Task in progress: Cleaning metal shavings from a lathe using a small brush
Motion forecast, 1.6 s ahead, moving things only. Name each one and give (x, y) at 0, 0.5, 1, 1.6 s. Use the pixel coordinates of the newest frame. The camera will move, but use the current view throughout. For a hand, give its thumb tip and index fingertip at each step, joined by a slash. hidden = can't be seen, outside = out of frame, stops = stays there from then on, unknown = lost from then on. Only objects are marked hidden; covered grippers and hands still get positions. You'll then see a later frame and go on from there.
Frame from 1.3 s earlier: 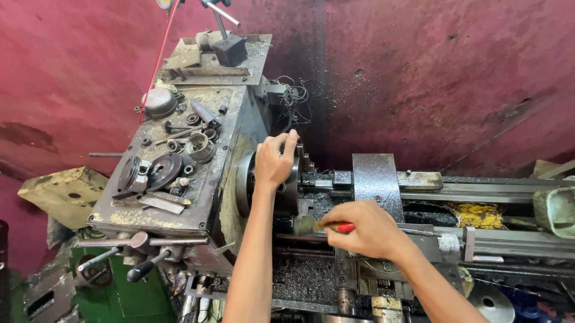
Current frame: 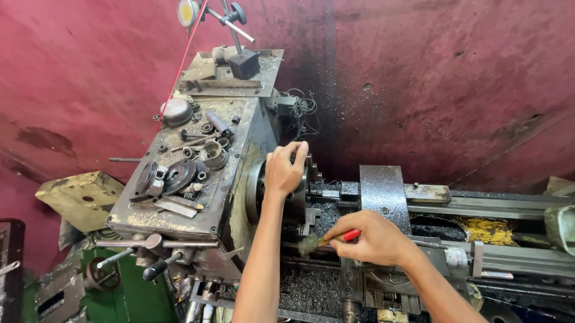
small brush with red handle: (329, 240) (328, 238) (328, 220) (329, 220)
right hand: (333, 243)/(325, 242) (331, 243)/(321, 241) (330, 233)/(324, 223) (325, 230)/(324, 222)

